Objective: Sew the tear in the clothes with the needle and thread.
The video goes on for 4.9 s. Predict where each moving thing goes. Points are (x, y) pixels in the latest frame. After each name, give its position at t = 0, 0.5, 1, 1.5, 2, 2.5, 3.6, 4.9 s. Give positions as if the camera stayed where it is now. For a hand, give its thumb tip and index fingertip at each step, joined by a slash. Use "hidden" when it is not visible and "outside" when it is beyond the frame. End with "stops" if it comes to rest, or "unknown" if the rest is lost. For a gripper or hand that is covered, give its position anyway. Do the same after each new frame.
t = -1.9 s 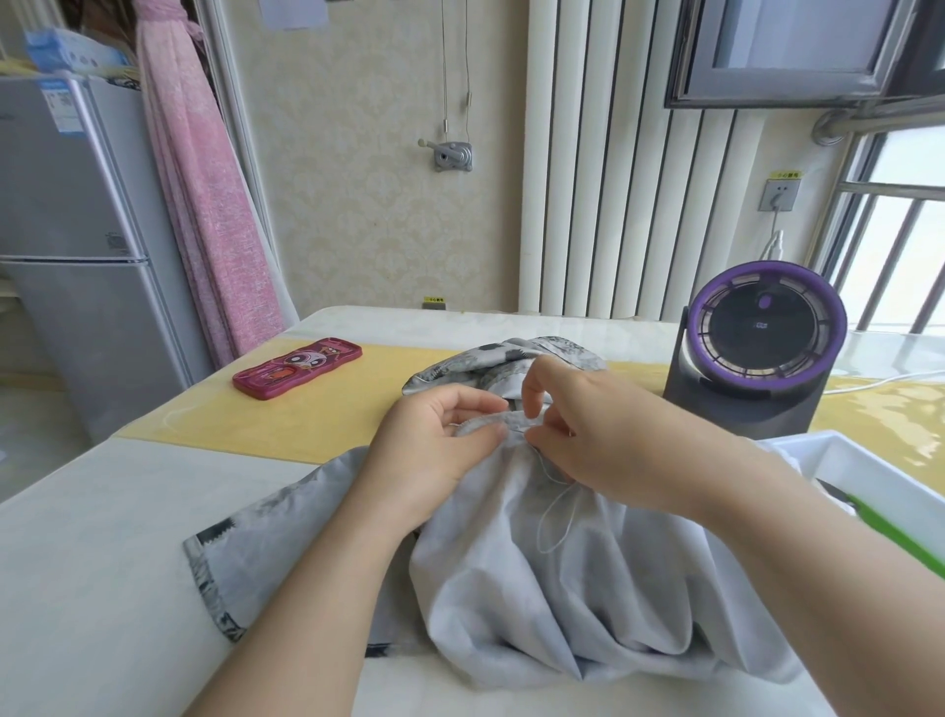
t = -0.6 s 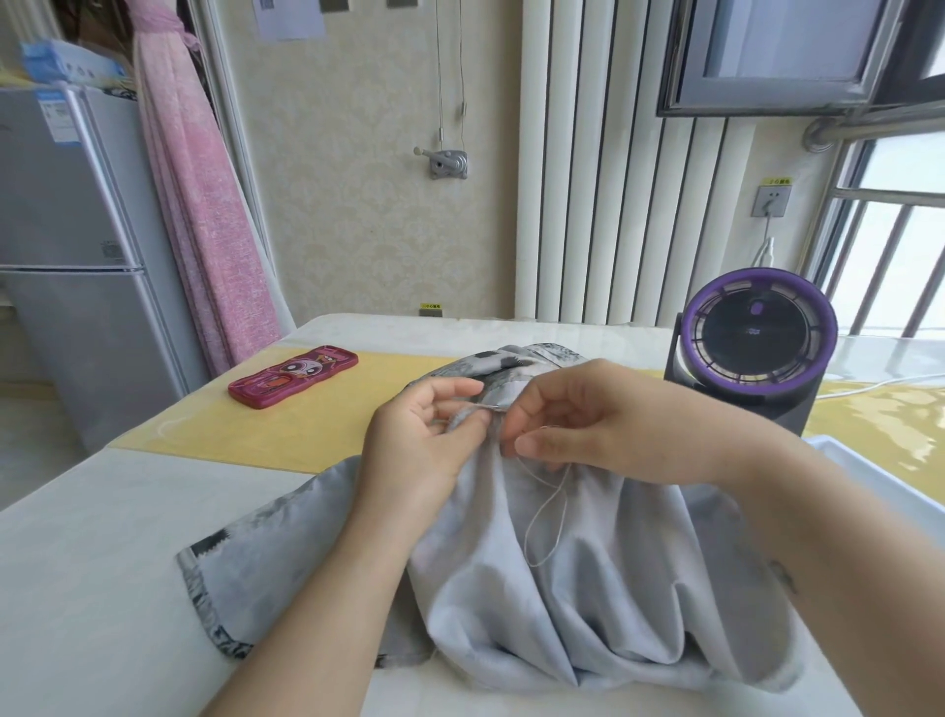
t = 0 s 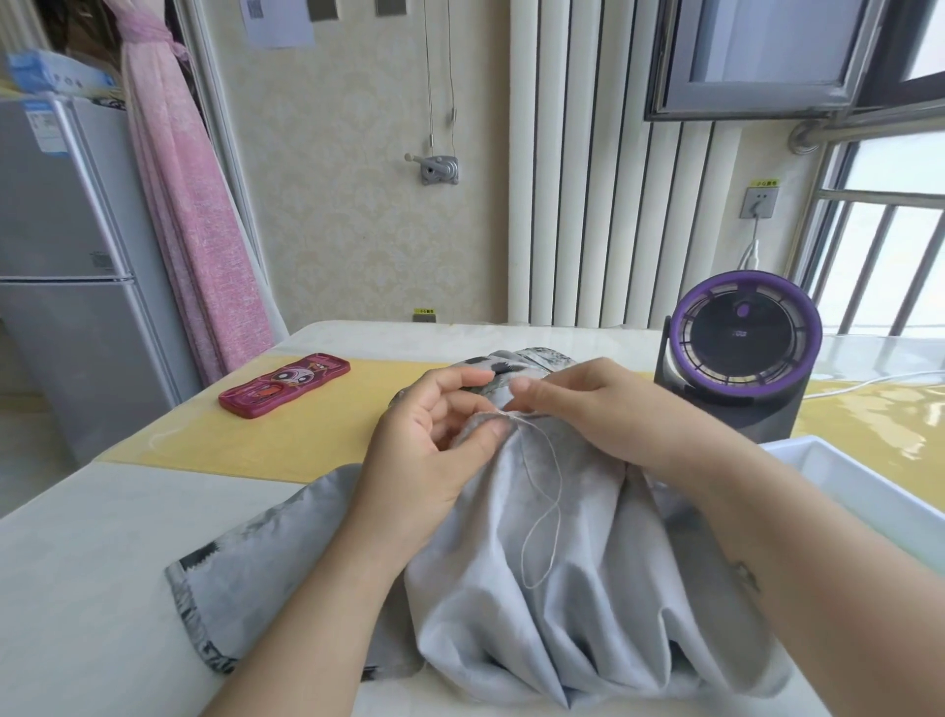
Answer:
sewing needle with white thread: (505, 408) (518, 403) (530, 376) (568, 328) (578, 314) (526, 360) (636, 315) (601, 337)
left hand: (509, 423)/(499, 378) (508, 422)/(493, 372) (505, 422)/(493, 373) (507, 419)/(491, 376) (496, 419)/(486, 375) (508, 435)/(508, 397) (488, 437)/(508, 410) (499, 457)/(512, 426)
right hand: (501, 382)/(502, 426) (502, 391)/(537, 454) (517, 371)/(515, 394) (567, 325)/(570, 350) (581, 325)/(580, 347) (529, 366)/(540, 372) (627, 298)/(615, 318) (578, 339)/(591, 359)

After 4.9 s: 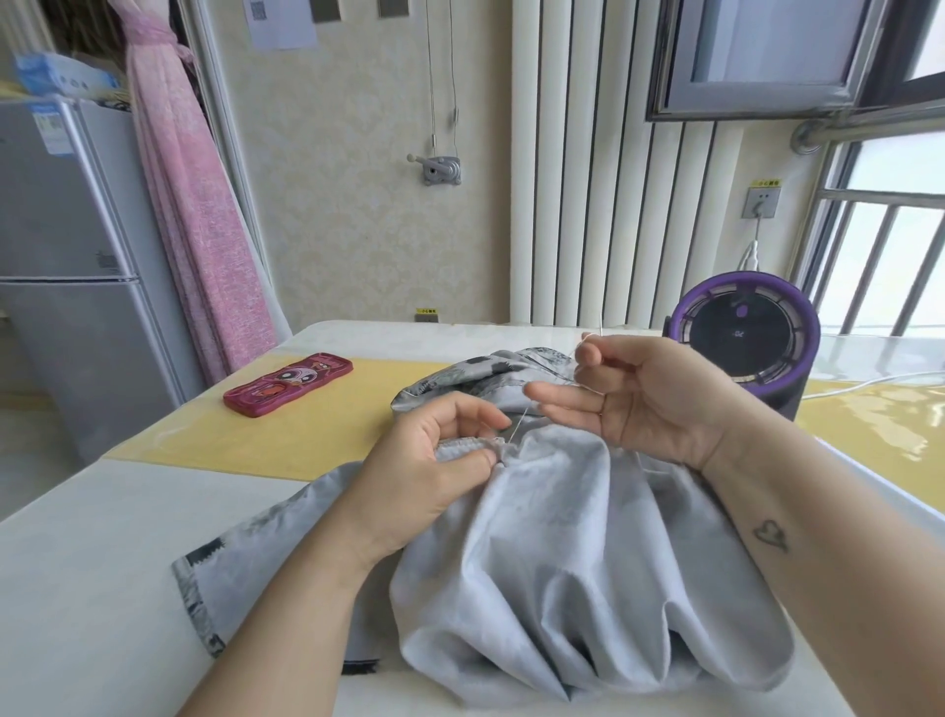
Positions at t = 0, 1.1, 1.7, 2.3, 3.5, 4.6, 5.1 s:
sewing needle with white thread: (600, 337) (511, 426) (546, 442) (528, 423) (524, 431) (486, 405) (548, 296)
left hand: (499, 455)/(511, 425) (509, 454)/(519, 420) (520, 448)/(528, 443) (508, 444)/(510, 448) (508, 441)/(515, 446) (488, 411)/(501, 410) (472, 420)/(478, 425)
right hand: (577, 339)/(589, 359) (509, 419)/(521, 423) (535, 457)/(560, 459) (537, 416)/(526, 423) (554, 424)/(519, 442) (481, 404)/(485, 411) (533, 332)/(530, 326)

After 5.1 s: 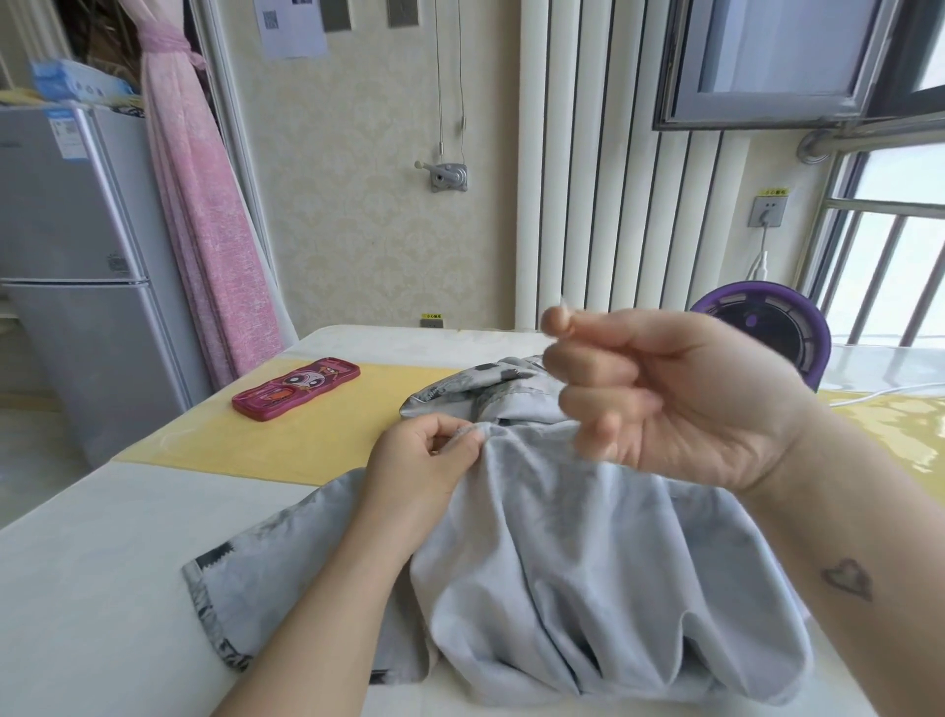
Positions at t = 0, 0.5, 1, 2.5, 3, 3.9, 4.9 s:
sewing needle with white thread: (564, 306) (501, 426) (559, 352) (511, 448) (505, 430) (518, 392) (606, 318)
left hand: (482, 427)/(488, 432) (503, 427)/(504, 431) (492, 422)/(497, 426) (492, 434)/(494, 436) (499, 430)/(506, 428) (519, 432)/(516, 430) (503, 426)/(506, 429)
right hand: (548, 341)/(545, 336) (497, 416)/(517, 439) (520, 364)/(530, 402) (517, 439)/(514, 433) (504, 432)/(509, 425) (493, 407)/(512, 441) (603, 324)/(598, 331)

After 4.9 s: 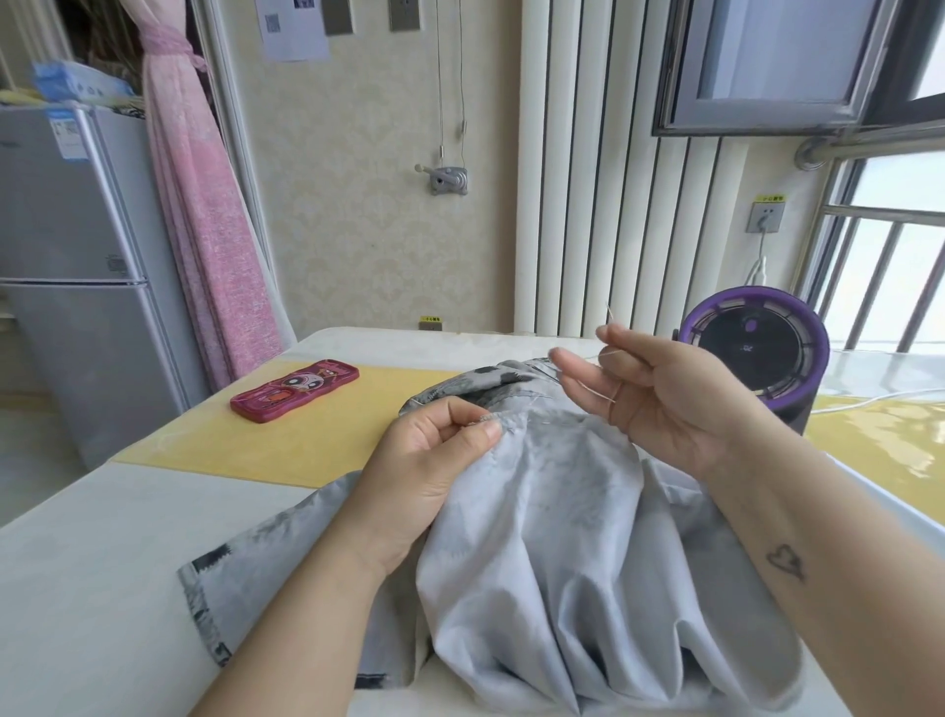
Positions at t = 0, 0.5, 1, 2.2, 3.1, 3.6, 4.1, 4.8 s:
sewing needle with white thread: (607, 322) (547, 331) (549, 379) (525, 431) (507, 424) (488, 413) (609, 262) (550, 361)
left hand: (504, 429)/(507, 432) (501, 427)/(504, 428) (504, 446)/(504, 447) (506, 448)/(510, 443) (498, 446)/(505, 441) (489, 419)/(502, 412) (473, 430)/(475, 438) (444, 444)/(450, 452)
right hand: (603, 328)/(599, 335) (555, 336)/(551, 363) (550, 383)/(556, 391) (547, 421)/(518, 438) (538, 422)/(500, 440) (483, 419)/(485, 413) (587, 274)/(596, 283) unknown

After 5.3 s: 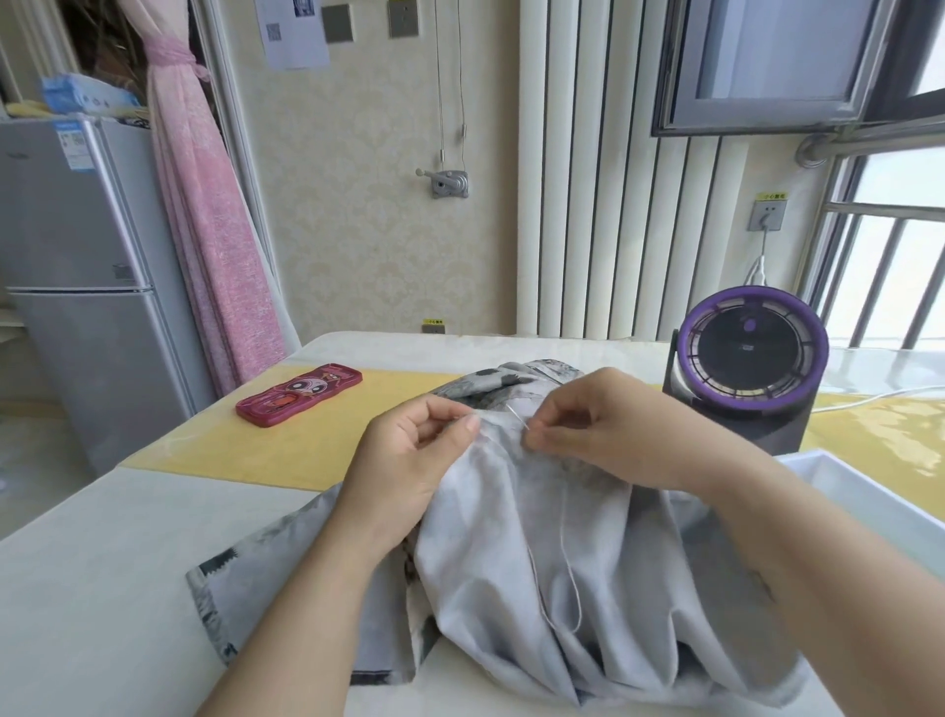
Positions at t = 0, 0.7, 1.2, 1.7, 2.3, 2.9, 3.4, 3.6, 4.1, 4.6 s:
sewing needle with white thread: (518, 417) (554, 423) (534, 444) (537, 430) (512, 431) (531, 437) (567, 425) (567, 432) (525, 426) (496, 447)
left hand: (477, 421)/(481, 421) (486, 433)/(480, 436) (500, 447)/(495, 439) (496, 457)/(506, 439) (503, 432)/(507, 436) (500, 429)/(498, 441) (492, 434)/(490, 442) (508, 442)/(503, 456) (493, 435)/(489, 434) (499, 435)/(496, 436)
right hand: (524, 432)/(530, 446) (562, 418)/(552, 423) (549, 445)/(538, 449) (557, 432)/(547, 439) (514, 449)/(543, 451) (518, 453)/(553, 447) (569, 426)/(591, 421) (568, 435)/(588, 427) (529, 429)/(542, 440) (492, 448)/(533, 455)

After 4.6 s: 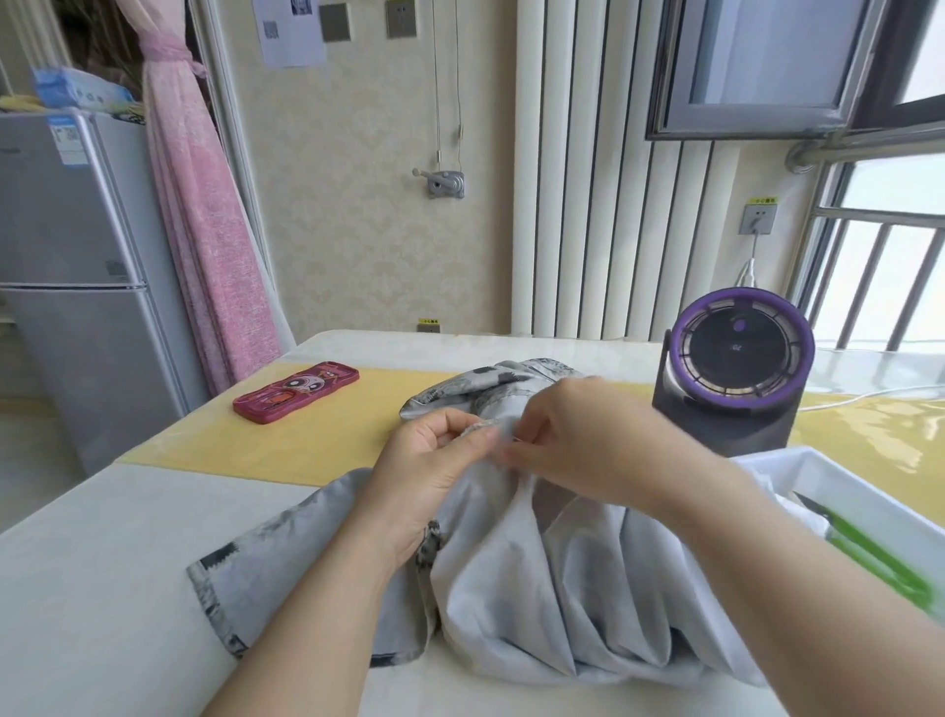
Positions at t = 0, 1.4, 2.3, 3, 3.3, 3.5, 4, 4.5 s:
gray patterned garment: (529, 532) (562, 535) (549, 523) (549, 520) (550, 522) (548, 522) (524, 522) (551, 509)
sewing needle with white thread: (495, 442) (583, 414) (615, 297) (744, 163) (763, 129) (656, 229) (541, 414) (602, 396)
left hand: (497, 430)/(494, 432) (477, 412)/(468, 423) (456, 420)/(457, 428) (437, 437)/(432, 448) (442, 431)/(452, 446) (440, 424)/(440, 432) (432, 399)/(431, 407) (501, 399)/(500, 396)
right hand: (490, 442)/(530, 450) (585, 402)/(594, 424) (615, 293)/(656, 313) (763, 144)/(769, 142) (788, 125)/(805, 111) (683, 199)/(664, 199) (542, 408)/(560, 453) (603, 381)/(622, 409)

